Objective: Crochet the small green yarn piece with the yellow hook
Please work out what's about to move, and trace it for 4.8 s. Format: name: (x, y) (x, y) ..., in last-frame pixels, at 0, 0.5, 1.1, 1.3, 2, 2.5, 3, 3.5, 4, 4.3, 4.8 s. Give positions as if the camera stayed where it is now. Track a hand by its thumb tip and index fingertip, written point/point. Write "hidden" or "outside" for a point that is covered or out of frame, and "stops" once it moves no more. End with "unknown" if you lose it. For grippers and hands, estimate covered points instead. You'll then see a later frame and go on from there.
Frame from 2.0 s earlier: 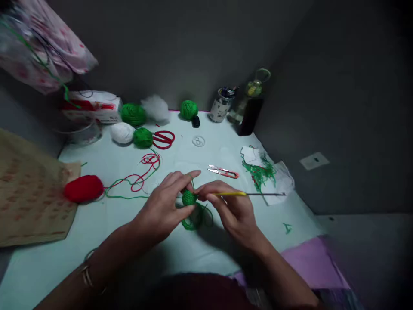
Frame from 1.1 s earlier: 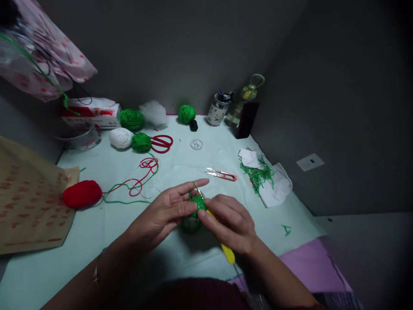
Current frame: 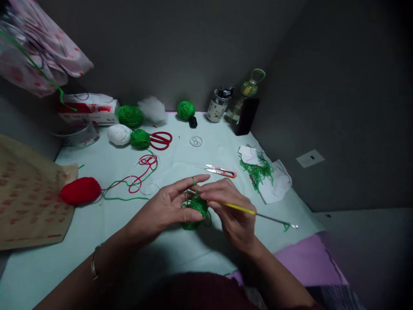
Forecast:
yellow-handled crochet hook: (244, 209) (234, 181) (217, 239) (236, 237) (245, 185) (246, 189) (243, 183) (240, 230) (258, 215) (254, 188) (248, 202)
small green crocheted piece: (196, 207) (193, 204) (198, 194) (197, 197) (192, 206) (200, 203) (196, 200) (195, 197) (196, 202) (196, 203) (200, 204)
left hand: (205, 215)/(209, 176) (205, 215)/(208, 179) (197, 188)/(199, 171) (200, 193)/(205, 174) (193, 193)/(209, 183) (202, 197)/(209, 176) (206, 207)/(203, 173) (204, 200)/(200, 173) (201, 197)/(205, 174) (199, 196)/(203, 171) (209, 216)/(205, 173)
right hand: (208, 201)/(202, 198) (217, 187)/(210, 190) (203, 205)/(191, 203) (208, 208)/(198, 201) (228, 189)/(222, 189) (226, 192)/(220, 192) (225, 185)/(218, 188) (209, 208)/(199, 203) (224, 203)/(217, 198) (233, 189)/(226, 189) (216, 199)/(210, 198)

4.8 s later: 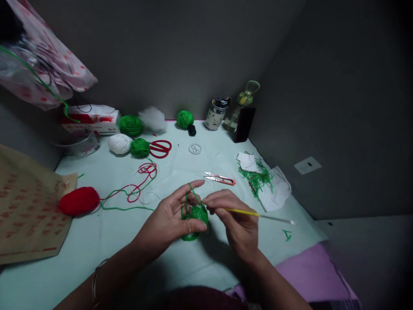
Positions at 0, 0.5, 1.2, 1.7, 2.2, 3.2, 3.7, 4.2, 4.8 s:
yellow-handled crochet hook: (245, 213) (238, 195) (242, 200) (218, 247) (244, 247) (241, 202) (242, 192) (248, 209) (255, 218)
small green crocheted piece: (198, 214) (196, 213) (193, 215) (189, 205) (200, 213) (196, 210) stops
left hand: (208, 227)/(203, 183) (207, 219)/(199, 179) (206, 222)/(200, 183) (194, 206)/(193, 179) (202, 209)/(206, 185) (205, 219)/(201, 181) (204, 220)/(201, 179) (203, 214)/(199, 178) (197, 205)/(203, 184)
right hand: (214, 210)/(208, 209) (219, 197)/(211, 200) (216, 205)/(208, 208) (201, 216)/(191, 211) (215, 221)/(206, 216) (217, 201)/(210, 200) (224, 198)/(217, 201) (219, 210)/(209, 209) (223, 209)/(215, 205)

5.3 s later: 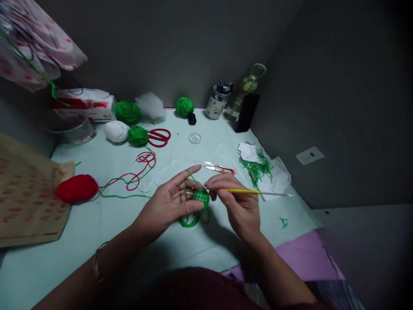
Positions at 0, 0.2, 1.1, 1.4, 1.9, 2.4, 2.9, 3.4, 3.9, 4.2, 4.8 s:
yellow-handled crochet hook: (245, 191) (243, 186) (251, 217) (254, 188) (245, 189) (244, 177) (237, 180) (242, 195) (253, 230) (256, 198) (242, 182)
small green crocheted piece: (201, 199) (196, 197) (198, 200) (194, 202) (198, 204) (197, 204) (193, 199) (189, 199) (199, 200) (194, 198) (195, 199)
left hand: (205, 204)/(200, 166) (205, 204)/(198, 165) (202, 197)/(205, 173) (199, 202)/(206, 176) (198, 192)/(210, 177) (198, 193)/(210, 177) (208, 206)/(199, 169) (204, 202)/(198, 170) (204, 201)/(208, 174) (199, 201)/(203, 171) (196, 200)/(202, 173)
right hand: (217, 190)/(209, 188) (220, 188)/(212, 188) (218, 203)/(211, 196) (231, 189)/(224, 189) (223, 190)/(215, 191) (231, 181)/(224, 186) (220, 184)/(212, 187) (213, 196)/(202, 197) (217, 209)/(212, 202) (227, 195)/(221, 193) (232, 182)/(225, 185)

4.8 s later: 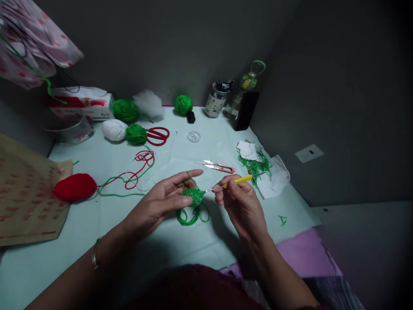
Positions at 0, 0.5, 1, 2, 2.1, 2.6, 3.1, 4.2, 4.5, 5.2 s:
yellow-handled crochet hook: (240, 180) (244, 182) (241, 190) (243, 190) (243, 191) (231, 186) (245, 222) (234, 195) (230, 204) (234, 201)
left hand: (194, 197)/(201, 171) (190, 190)/(209, 181) (205, 208)/(203, 168) (201, 200)/(200, 169) (202, 201)/(199, 170) (207, 206)/(201, 170) (199, 189)/(204, 173) (204, 207)/(200, 167) (205, 206)/(200, 171) (201, 205)/(202, 169)
right hand: (230, 179)/(223, 183) (229, 183)/(222, 186) (217, 189)/(210, 189) (219, 189)/(210, 191) (218, 189)/(210, 191) (212, 188)/(206, 189) (213, 204)/(209, 197) (206, 191)/(200, 188) (201, 195)/(195, 191) (203, 193)/(198, 188)

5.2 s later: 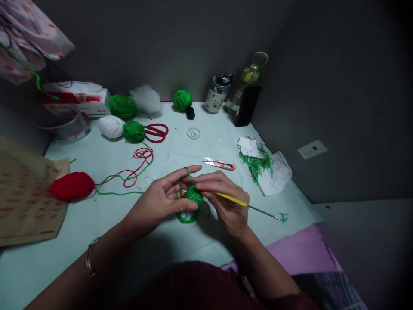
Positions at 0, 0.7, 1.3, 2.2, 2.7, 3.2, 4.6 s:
yellow-handled crochet hook: (235, 200) (234, 187) (237, 213) (249, 197) (248, 196) (220, 247) (242, 193)
small green crocheted piece: (194, 196) (193, 193) (190, 196) (191, 197) (189, 198) (185, 193) (193, 194)
left hand: (200, 204)/(202, 167) (201, 199)/(198, 165) (199, 204)/(187, 156) (203, 203)/(193, 160) (202, 204)/(196, 164) (191, 194)/(188, 159) (202, 202)/(192, 161)
right hand: (202, 192)/(197, 187) (207, 186)/(205, 183) (202, 202)/(197, 195) (219, 197)/(212, 196) (217, 198)/(211, 199) (197, 207)/(187, 202) (215, 191)/(208, 191)

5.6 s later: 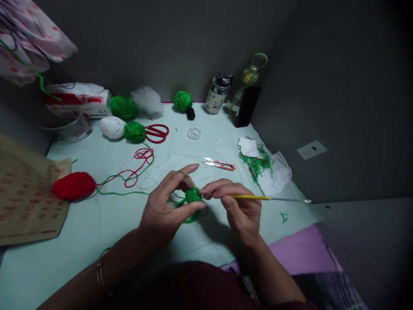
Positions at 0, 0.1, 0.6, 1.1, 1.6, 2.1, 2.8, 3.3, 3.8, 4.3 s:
yellow-handled crochet hook: (254, 197) (253, 198) (241, 239) (247, 221) (227, 250) (224, 249) (249, 226) (254, 203) (257, 210) (245, 196)
small green crocheted piece: (193, 196) (192, 196) (188, 195) (188, 194) (188, 196) (195, 198) (199, 202) (190, 197) (187, 195) (199, 198)
left hand: (203, 199)/(197, 166) (202, 199)/(197, 166) (193, 196)/(196, 167) (196, 195)/(197, 169) (191, 195)/(197, 167) (202, 206)/(199, 166) (203, 199)/(206, 174) (197, 202)/(196, 167) (190, 197)/(199, 173) (199, 202)/(201, 171)
right hand: (223, 197)/(212, 198) (221, 197)/(211, 198) (206, 214)/(195, 208) (210, 204)/(200, 203) (201, 215)/(191, 207) (201, 212)/(192, 207) (218, 206)/(212, 200) (222, 197)/(215, 195) (225, 203)/(218, 200) (217, 195)/(211, 194)

